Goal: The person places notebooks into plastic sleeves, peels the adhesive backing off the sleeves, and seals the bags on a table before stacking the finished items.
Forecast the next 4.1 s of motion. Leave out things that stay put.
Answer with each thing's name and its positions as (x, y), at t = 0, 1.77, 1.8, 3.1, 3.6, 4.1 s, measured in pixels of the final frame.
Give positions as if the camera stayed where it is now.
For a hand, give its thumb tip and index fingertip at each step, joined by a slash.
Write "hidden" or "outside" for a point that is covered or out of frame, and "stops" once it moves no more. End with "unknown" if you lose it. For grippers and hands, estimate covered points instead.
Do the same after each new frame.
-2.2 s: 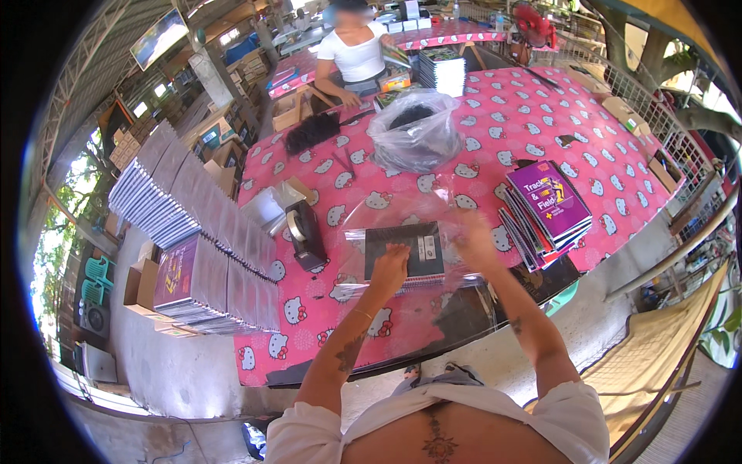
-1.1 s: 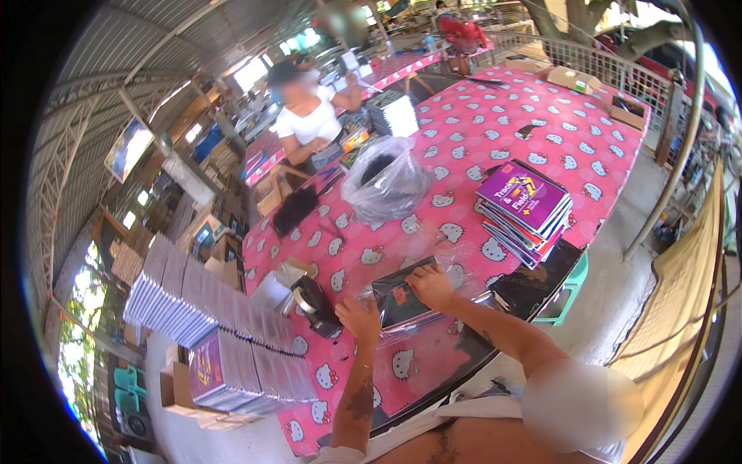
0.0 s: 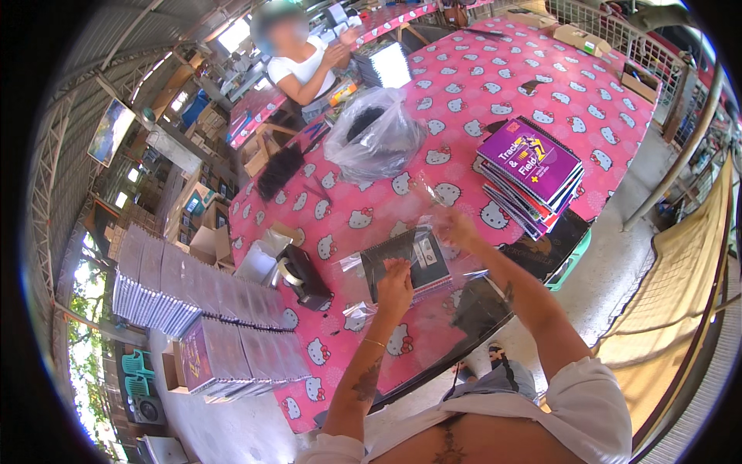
bundle of spiral notebooks with purple front and black back: (405, 266) (406, 264) (406, 264) (385, 273) stops
clear plastic sleeve: (403, 259) (412, 262) (411, 263) (376, 261) (362, 273) (358, 277)
left hand: (407, 273)/(408, 263) (360, 286)/(362, 285) (374, 281)/(375, 280) (324, 271)/(324, 264) (303, 293)/(297, 296) (307, 304)/(303, 301)
right hand: (447, 225)/(448, 216) (429, 295)/(425, 274) (428, 296)/(423, 275) (375, 206)/(375, 207) (368, 266)/(356, 254) (330, 288)/(330, 264)

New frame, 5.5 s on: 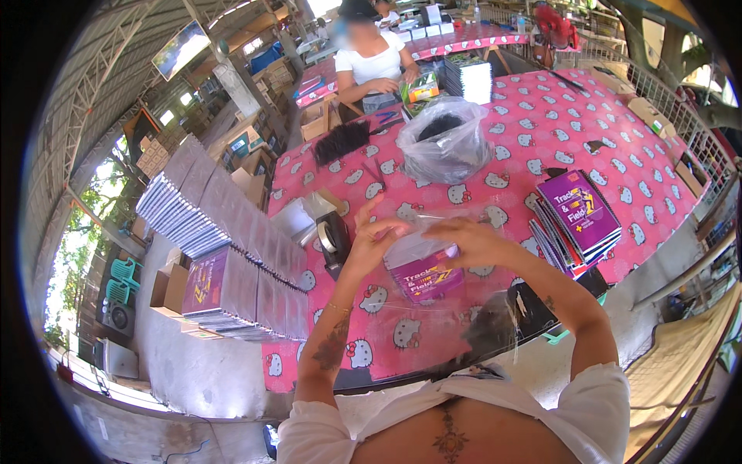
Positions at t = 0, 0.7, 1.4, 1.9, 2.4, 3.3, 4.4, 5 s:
left hand: (405, 231)/(406, 225) (423, 232)/(409, 199) (401, 223)/(401, 213) (406, 239)/(411, 223) (417, 267)/(414, 248) (385, 220)/(389, 221) (422, 239)/(424, 241) (447, 263)/(430, 224)
right hand: (443, 269)/(428, 232) (436, 276)/(421, 258) (411, 205)/(408, 198) (415, 220)/(408, 214) (441, 262)/(426, 236) (431, 241)/(428, 230) (430, 240)/(427, 225) (416, 329)/(405, 315)

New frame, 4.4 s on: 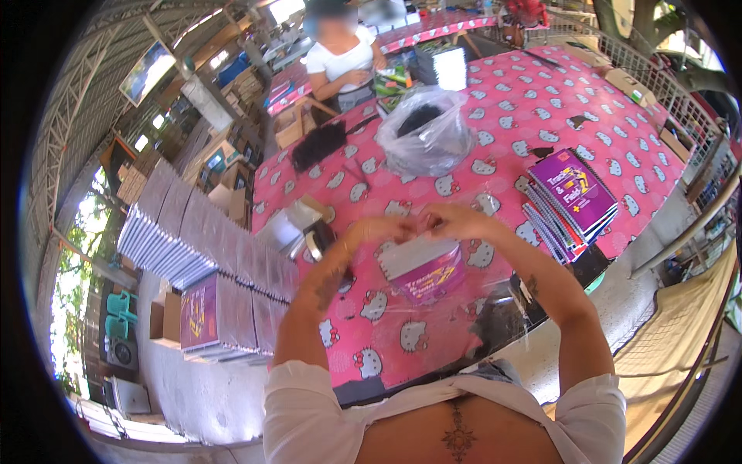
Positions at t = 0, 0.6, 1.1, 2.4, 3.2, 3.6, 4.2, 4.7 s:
bundle of spiral notebooks with purple front and black back: (423, 268) (435, 265) (444, 270) (423, 291) (441, 274) (446, 277) (439, 277) (440, 274)
clear plastic sleeve: (421, 254) (432, 253) (438, 252) (421, 274) (438, 254) (442, 263) stops
left hand: (419, 238)/(421, 239) (449, 260)/(426, 222) (411, 279)/(389, 257) (391, 272)/(393, 262) (404, 234)/(392, 218) (426, 276)/(422, 257) (419, 260)/(410, 241) (329, 265)/(328, 264)
right hand: (428, 238)/(423, 223) (425, 332)/(411, 318) (462, 267)/(456, 239) (429, 290)/(416, 257) (449, 249)/(441, 228) (464, 281)/(432, 235) (446, 258)/(440, 239) (443, 250)/(437, 237)

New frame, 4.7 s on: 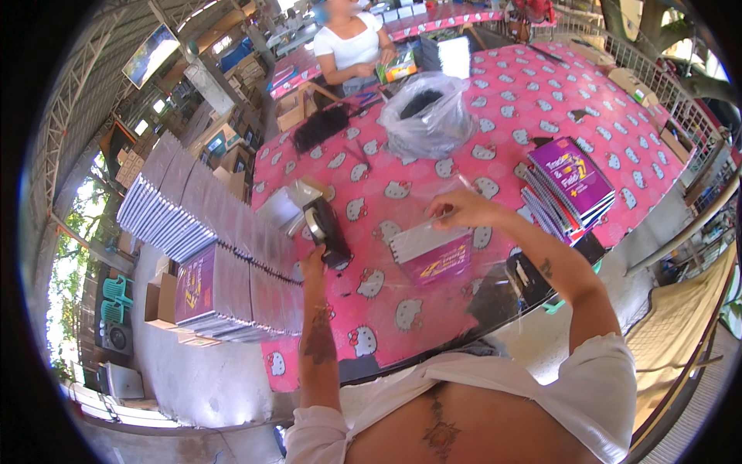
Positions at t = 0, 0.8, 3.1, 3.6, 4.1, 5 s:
bundle of spiral notebooks with purple front and black back: (432, 252) (431, 252) (184, 282) stops
clear plastic sleeve: (429, 239) (428, 240) (184, 282) stops
left hand: (321, 247)/(321, 246) (416, 237)/(419, 233) (559, 207)/(551, 177) (480, 235)/(464, 222) (497, 217)/(481, 193) (524, 234)/(547, 208)

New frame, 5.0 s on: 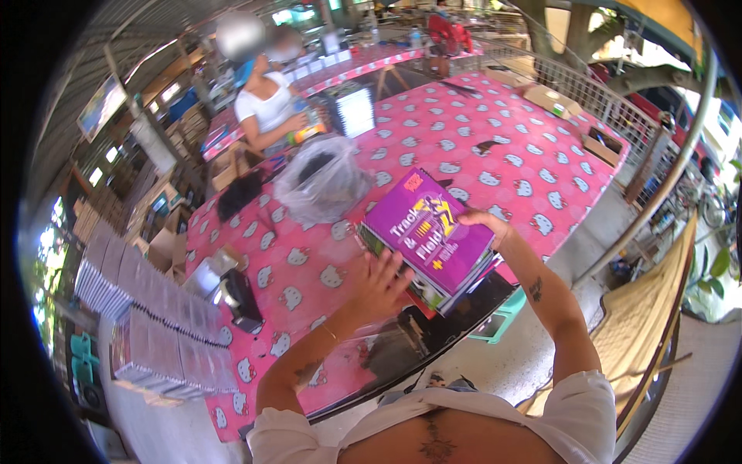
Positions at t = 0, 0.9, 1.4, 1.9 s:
bundle of spiral notebooks with purple Track & Field cover: (427, 235) (336, 337) (330, 338) (328, 337)
left hand: (403, 292)/(413, 268) (328, 359)/(301, 328) (324, 354)/(289, 311) (330, 354)/(303, 325)
right hand: (460, 221)/(446, 222) (348, 351)/(354, 302) (350, 352)/(350, 313) (345, 338)/(353, 297)

